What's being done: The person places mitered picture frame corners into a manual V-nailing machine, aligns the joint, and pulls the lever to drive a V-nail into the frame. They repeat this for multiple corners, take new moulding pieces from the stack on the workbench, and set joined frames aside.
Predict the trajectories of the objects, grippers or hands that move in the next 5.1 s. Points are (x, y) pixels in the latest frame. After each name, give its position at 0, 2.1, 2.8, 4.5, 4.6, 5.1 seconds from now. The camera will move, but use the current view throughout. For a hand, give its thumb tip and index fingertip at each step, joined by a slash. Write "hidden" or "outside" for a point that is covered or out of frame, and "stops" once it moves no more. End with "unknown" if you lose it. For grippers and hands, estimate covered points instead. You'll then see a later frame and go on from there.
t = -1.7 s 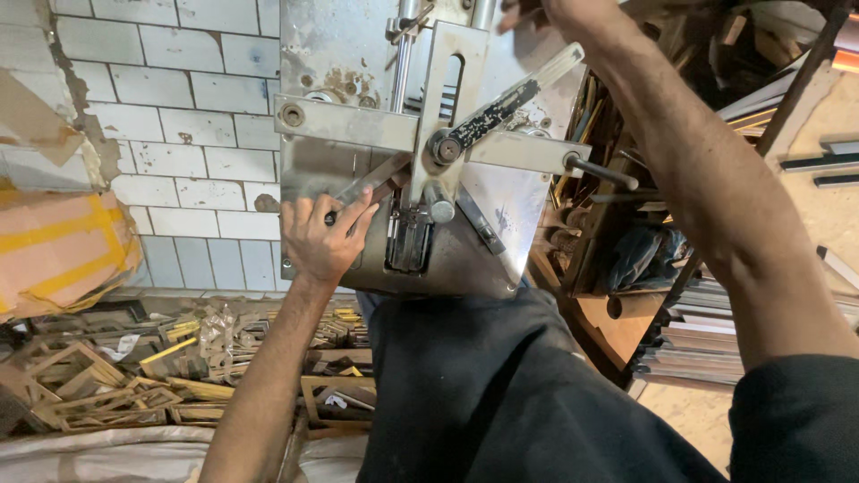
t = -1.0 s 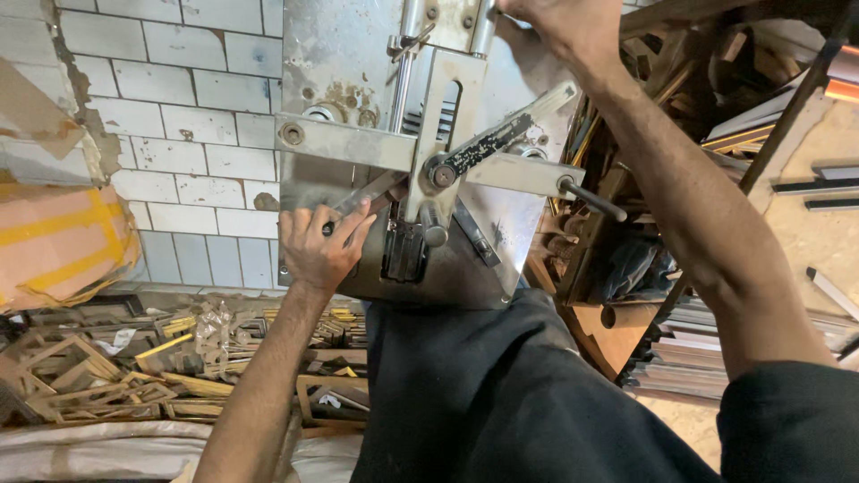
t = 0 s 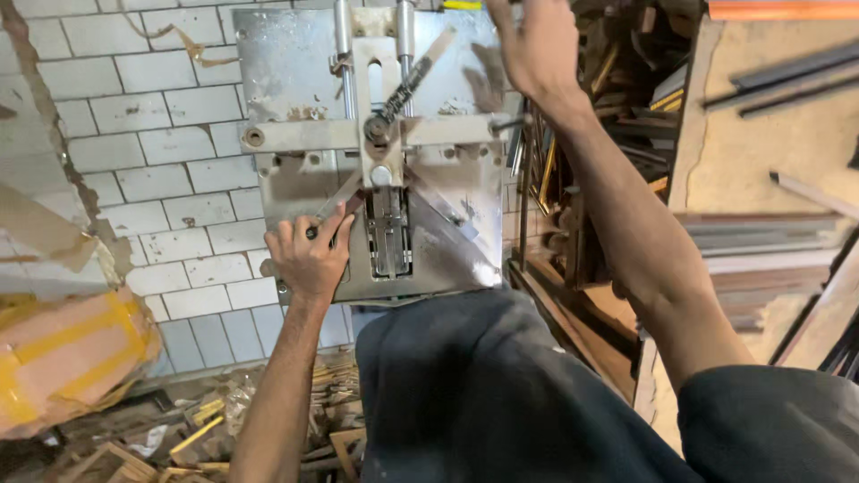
short brown moulding strip: hidden (350, 179) (346, 212) (335, 225) (335, 225) (340, 218)
long brown moulding strip: hidden (704, 354) (474, 257) hidden hidden hidden
left hand: (349, 219)/(341, 208) (341, 200)/(333, 184) (355, 209)/(348, 194) (350, 213)/(345, 206) (350, 208)/(342, 201) unknown
right hand: outside (688, 305)/(699, 293) (456, 247)/(456, 230) unknown

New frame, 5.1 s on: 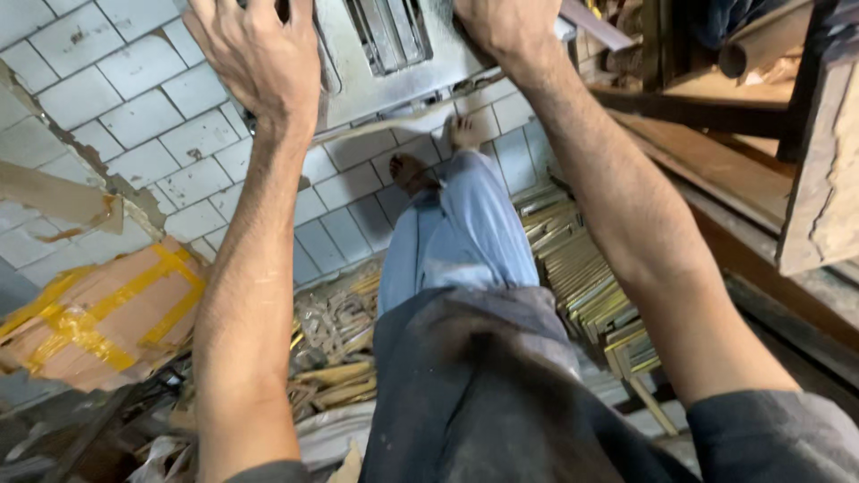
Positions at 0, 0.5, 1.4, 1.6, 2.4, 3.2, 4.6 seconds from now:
short brown moulding strip: outside outside outside (335, 29) (393, 202) (336, 271) hidden
long brown moulding strip: hidden outside outside (493, 23) (463, 110) (262, 55) hidden
brown joined picture frame: hidden hidden hidden hidden outside (601, 132) (380, 88)

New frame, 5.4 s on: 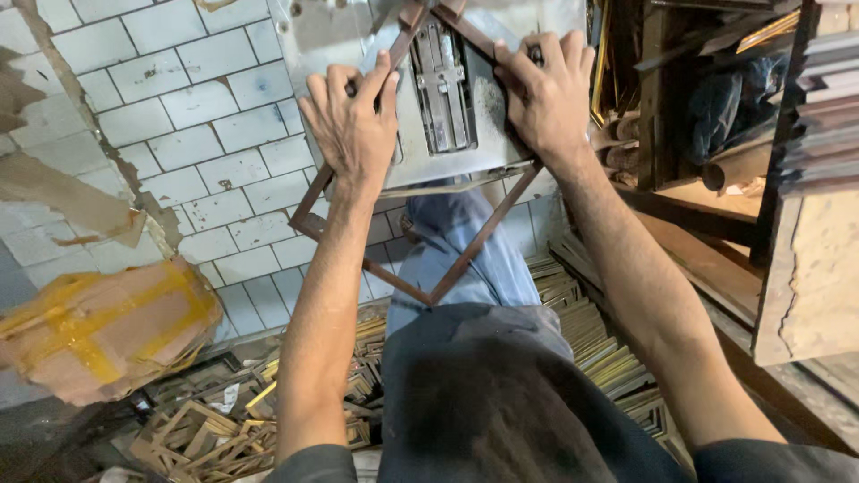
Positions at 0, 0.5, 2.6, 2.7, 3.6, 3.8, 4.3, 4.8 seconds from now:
brown joined picture frame: (423, 154) (403, 175) (424, 162) (422, 163) (417, 164) (416, 180) outside outside
left hand: (396, 82)/(384, 53) (369, 291)/(380, 283) (385, 76)/(379, 61) (384, 86)/(378, 54) (361, 117)/(313, 87) (322, 167)/(284, 169) (629, 108)/(596, 8) outside
right hand: (508, 74)/(502, 47) (433, 116)/(433, 69) unknown

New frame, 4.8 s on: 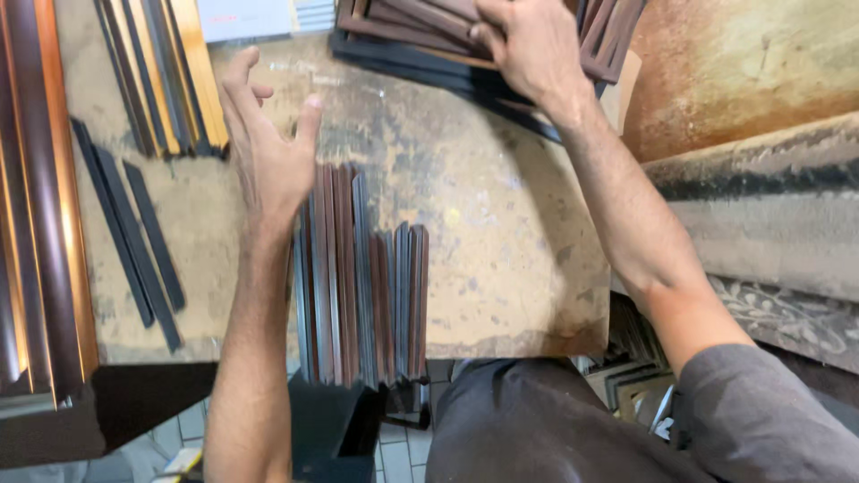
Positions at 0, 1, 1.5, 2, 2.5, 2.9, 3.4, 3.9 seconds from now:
brown joined picture frame: (408, 208) (494, 8) (512, 26) hidden hidden hidden hidden hidden
stack of black and brown picture frames: (476, 47) (482, 43) (495, 62) (510, 26) (495, 84) (497, 90) (514, 116) (500, 60)
left hand: (315, 108)/(249, 57) outside outside outside (343, 128)/(306, 53) (344, 138)/(329, 88) (345, 126)/(349, 87) (336, 69)/(360, 57)

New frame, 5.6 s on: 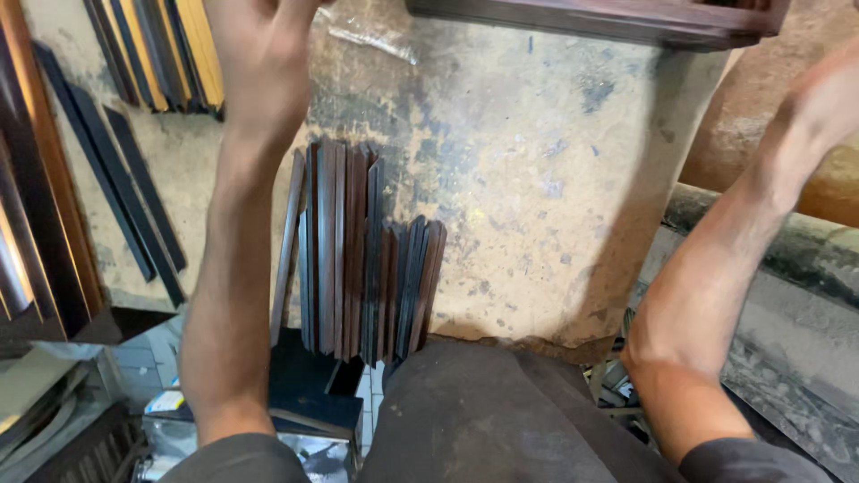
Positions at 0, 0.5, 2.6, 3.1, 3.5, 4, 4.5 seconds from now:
long brown moulding strip: (286, 244) (287, 217) (304, 481) (299, 474) (301, 460) (286, 481) (287, 480)
short brown moulding strip: hidden hidden outside outside outside (280, 476) (275, 475)
left hand: outside (288, 269)/(267, 265) outside outside outside (298, 479)/outside (294, 479)/outside
right hand: outside (601, 110)/(570, 106) (328, 427)/(300, 444) (302, 434)/(290, 439) (297, 432)/(289, 434) (296, 439)/(275, 449) (308, 446)/(272, 459)

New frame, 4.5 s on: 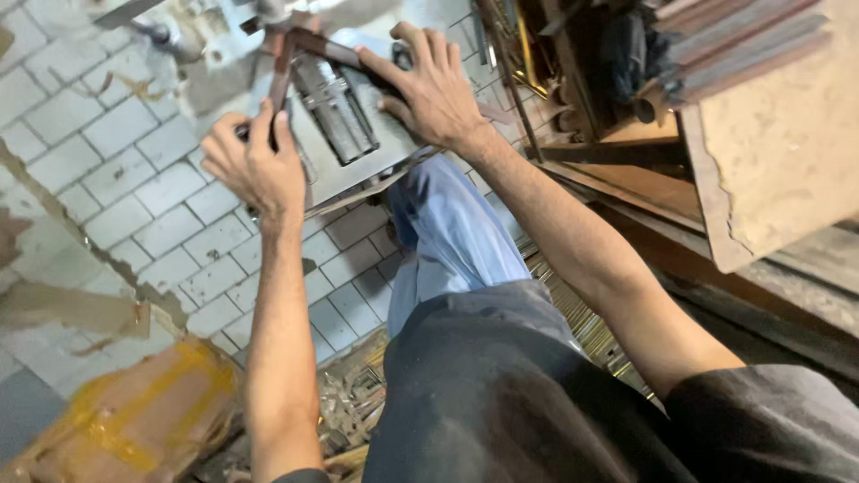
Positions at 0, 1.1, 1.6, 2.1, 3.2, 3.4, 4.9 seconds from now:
long brown moulding strip: (400, 76) hidden outside hidden hidden hidden hidden
short brown moulding strip: (278, 87) hidden (851, 101) stops
short brown moulding strip: hidden (717, 101) (777, 96) (300, 124) (277, 132) (284, 107) (357, 285)
long brown moulding strip: hidden hidden hidden (518, 34) hidden hidden (382, 161)
left hand: (284, 120)/(267, 105) (675, 120)/(686, 95) (718, 109)/(737, 84) (313, 178)/(304, 153) (288, 107)/(272, 95) (290, 113)/(272, 89) (337, 196)/(317, 185)

